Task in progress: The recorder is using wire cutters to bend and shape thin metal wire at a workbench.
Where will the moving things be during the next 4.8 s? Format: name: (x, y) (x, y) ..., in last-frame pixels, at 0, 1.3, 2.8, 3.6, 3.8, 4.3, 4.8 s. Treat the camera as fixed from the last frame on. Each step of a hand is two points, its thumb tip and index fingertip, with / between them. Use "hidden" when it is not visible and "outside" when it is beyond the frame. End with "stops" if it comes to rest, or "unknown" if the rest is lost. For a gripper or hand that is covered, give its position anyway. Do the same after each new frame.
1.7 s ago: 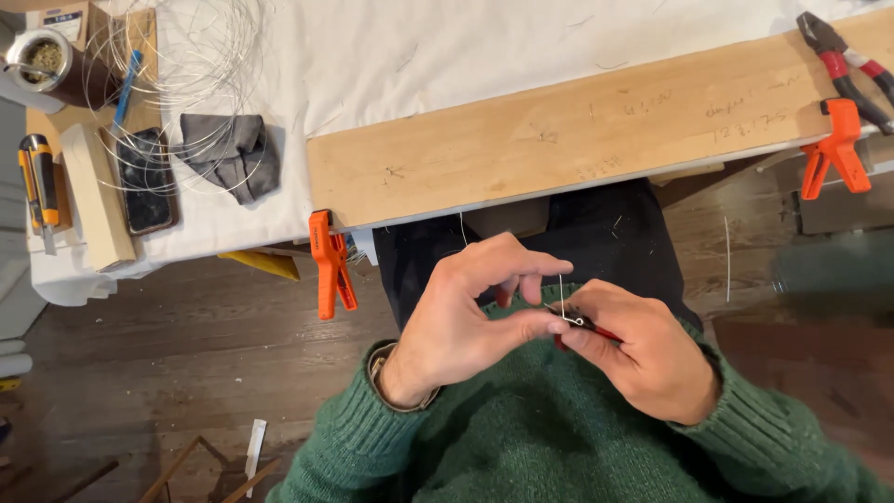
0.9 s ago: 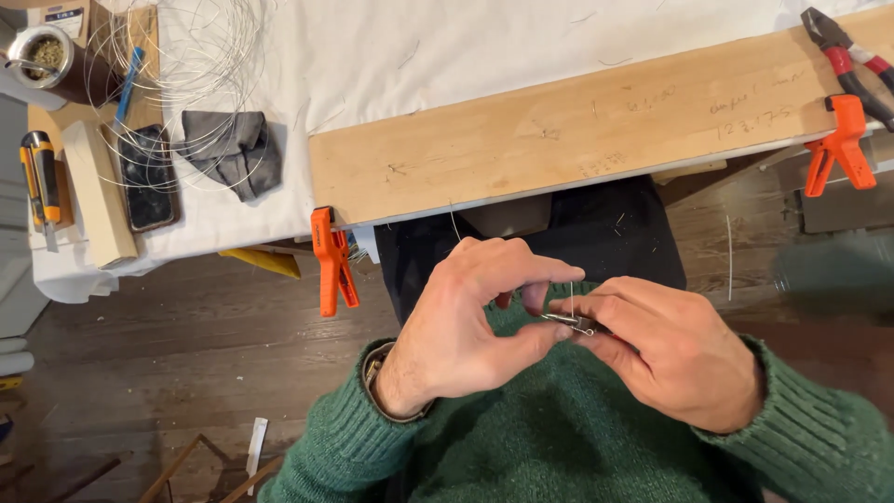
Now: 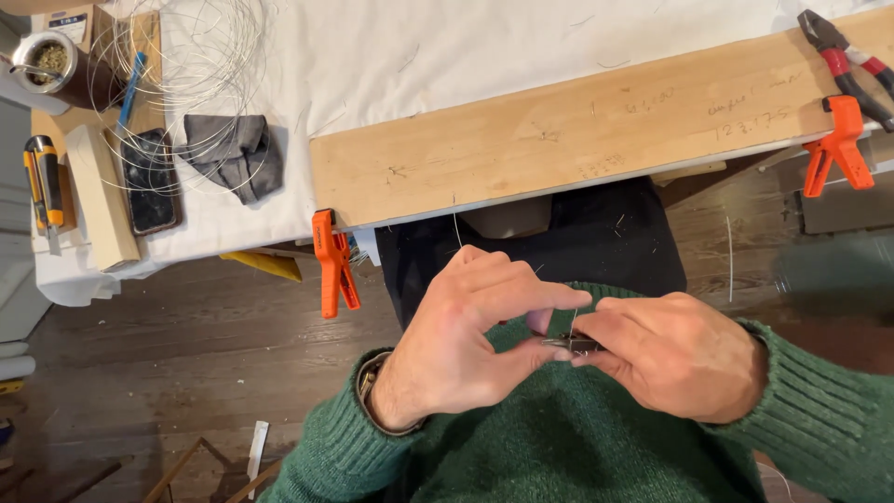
small red-handled wire cutters: (578, 344) (728, 250) (659, 107) (636, 56) (626, 67) (639, 70) (718, 65)
short thin wire with looped end: (571, 333) (529, 275) outside hidden hidden hidden hidden
left hand: (558, 354)/(579, 305) (504, 287)/(494, 274) outside outside outside outside (572, 32)/(601, 8)
right hand: (582, 362)/(578, 326) (703, 256)/(710, 225) (641, 112)/(645, 106) (628, 66)/(636, 41) (616, 73)/(624, 57) (621, 70)/(632, 74) (726, 64)/(696, 79)

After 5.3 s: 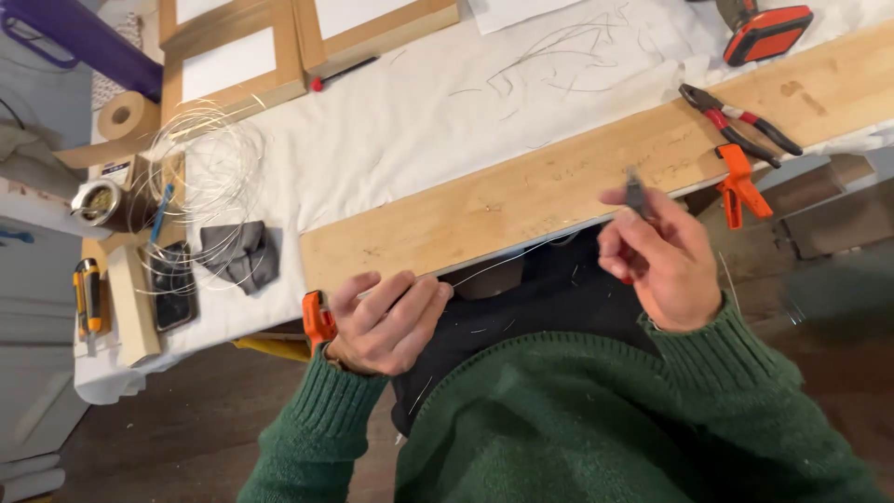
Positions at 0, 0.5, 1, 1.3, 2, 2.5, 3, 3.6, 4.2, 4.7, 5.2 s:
small red-handled wire cutters: (637, 203) (621, 234) (590, 261) (562, 312) (570, 333) (569, 334) (555, 333) (589, 318) (562, 326) (550, 324) (570, 315)
long thin bent silver wire: (506, 260) (513, 271) (532, 292) (522, 305) (530, 329) (532, 332) (534, 325) (521, 302) (537, 302) (526, 316) (505, 289)
left hand: (432, 296)/(443, 291) (428, 302)/(429, 297) (506, 305)/(514, 287) (500, 310)/(497, 296) (513, 335)/(506, 325) (512, 335)/(507, 325) (525, 334)/(516, 324) (424, 295)/(425, 300) (502, 331)/(528, 299) (502, 323)/(511, 303) (512, 327)/(496, 292)
right hand: (629, 216)/(608, 207) (596, 245)/(591, 255) (582, 262)/(564, 278) (544, 320)/(529, 313) (543, 345)/(539, 324) (543, 347)/(541, 329) (544, 333)/(552, 314) (568, 313)/(582, 306) (565, 334)/(565, 316) (560, 331)/(557, 312) (550, 316)/(561, 302)

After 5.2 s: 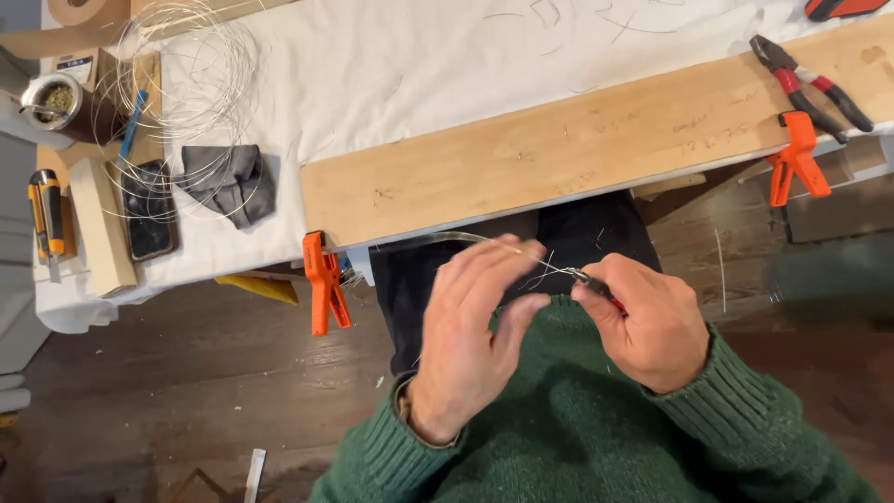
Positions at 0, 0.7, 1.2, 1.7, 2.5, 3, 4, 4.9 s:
small red-handled wire cutters: (598, 288) (572, 263) (662, 240) (595, 312) (590, 321) (588, 320) (580, 303) (565, 290)
long thin bent silver wire: (528, 256) (536, 256) (614, 246) (564, 314) (564, 317) (565, 314) (549, 306) (540, 281)
left hand: (542, 301)/(529, 262) (511, 351)/(513, 342) (422, 366)/(417, 350) (559, 316)/(561, 287) (553, 317)/(554, 297) (565, 328)/(557, 304) (537, 312)/(539, 309) (535, 282)/(530, 274)
right hand: (575, 288)/(589, 273) (561, 269)/(580, 257) (636, 227)/(645, 238) (574, 314)/(576, 309) (565, 325)/(564, 322) (561, 317)/(565, 310) (569, 320)/(590, 294) (556, 293)/(563, 289)

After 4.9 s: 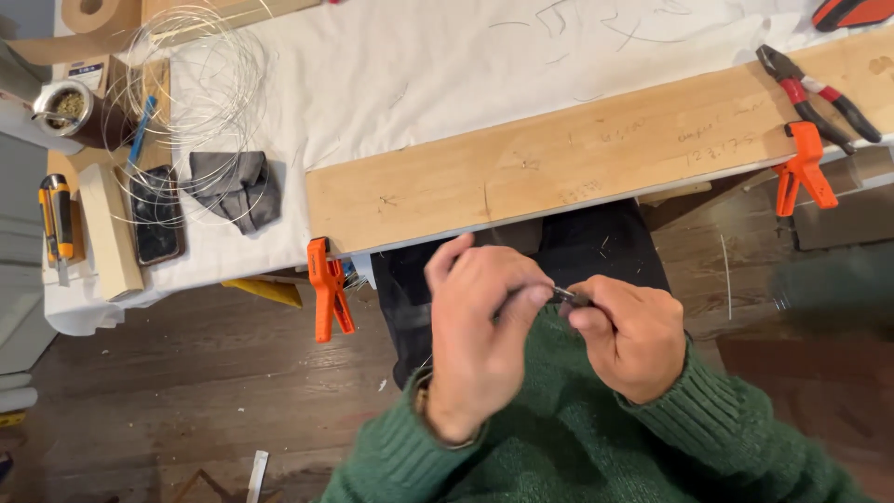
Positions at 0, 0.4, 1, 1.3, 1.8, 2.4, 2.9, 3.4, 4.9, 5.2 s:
small red-handled wire cutters: (573, 299) (571, 302) (570, 291) (565, 294) (566, 301) (553, 295) (560, 289) (554, 298) (553, 302) (550, 306)
long thin bent silver wire: (548, 289) (556, 272) (539, 291) (529, 277) (538, 299) (528, 286) (534, 278) (522, 291) (517, 293) (515, 303)
left hand: (543, 290)/(538, 282) (532, 285)/(536, 254) (531, 296)/(529, 277) (533, 281)/(525, 274) (526, 302)/(526, 302) (519, 295)/(518, 289) (512, 277)/(515, 260) (492, 301)/(500, 273) (489, 303)/(500, 282) (491, 333)/(505, 288)
right hand: (564, 302)/(570, 297) (582, 304)/(565, 338) (562, 300)/(569, 297) (569, 309)/(561, 327) (567, 309)/(580, 303) (556, 306)/(557, 316) (567, 295)/(567, 314) (555, 307)/(560, 316) (549, 316)/(560, 318) (555, 317)/(563, 329)

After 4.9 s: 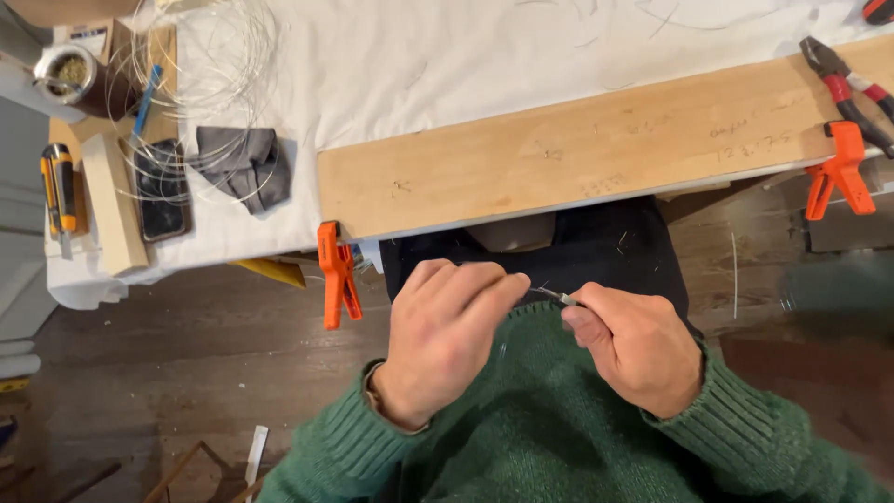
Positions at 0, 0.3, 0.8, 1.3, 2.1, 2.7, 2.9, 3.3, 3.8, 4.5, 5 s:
small red-handled wire cutters: (570, 300) (566, 305) (568, 302) (600, 303) (573, 312) (564, 315) (564, 328) (611, 275) (714, 254) (565, 296) (664, 407)
long thin bent silver wire: (534, 291) (532, 301) (526, 285) (535, 287) (545, 303) (542, 306) (541, 318) (529, 308) (570, 318) (478, 286) (509, 354)
left hand: (505, 300)/(519, 279) (507, 332)/(525, 288) (519, 291)/(507, 268) (537, 293)/(539, 255) (551, 319)/(566, 286) (547, 319)/(561, 286) (549, 332)/(559, 297) (542, 319)/(542, 282) (560, 333)/(579, 316) (346, 232)/(354, 228) (460, 325)/(481, 307)
right hand: (565, 315)/(575, 317) (571, 317)/(578, 329) (572, 313)/(574, 336) (587, 317)/(573, 304) (566, 325)/(567, 305) (557, 332)/(555, 305) (560, 341)/(557, 320) (588, 292)/(582, 283) (721, 225)/(709, 208) (539, 322)/(527, 321) (618, 333)/(619, 331)

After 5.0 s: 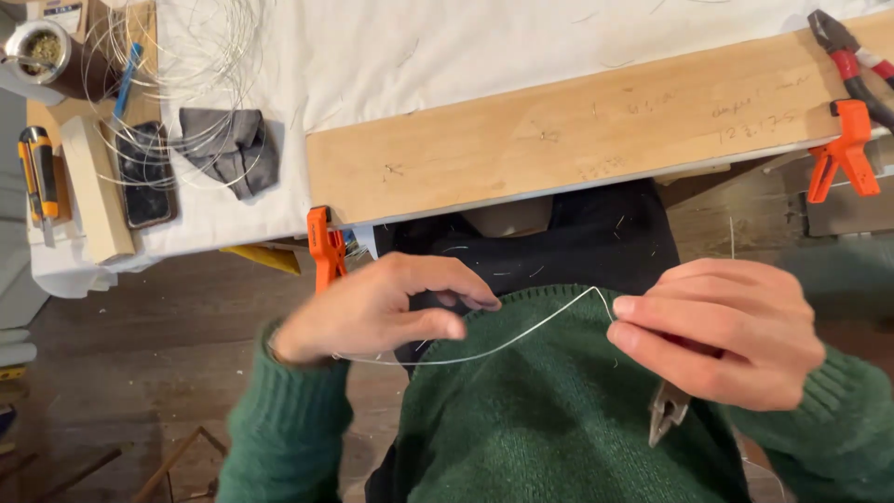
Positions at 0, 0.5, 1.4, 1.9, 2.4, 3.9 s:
small red-handled wire cutters: (670, 398) (707, 338) (597, 306) (590, 313) (591, 315) (602, 296)
long thin bent silver wire: (510, 342) (528, 332) (572, 282) (576, 289) (577, 292) (538, 254)
left hand: (458, 312)/(480, 292) (559, 325)/(573, 327) (562, 313)/(565, 288) (560, 312)/(562, 300) (560, 316)/(560, 308) (569, 288)/(559, 240)
right hand: (624, 321)/(626, 320) (615, 335)/(615, 325) (577, 310)/(557, 284) (565, 321)/(558, 293) (564, 323)/(560, 297) (583, 296)/(590, 288)

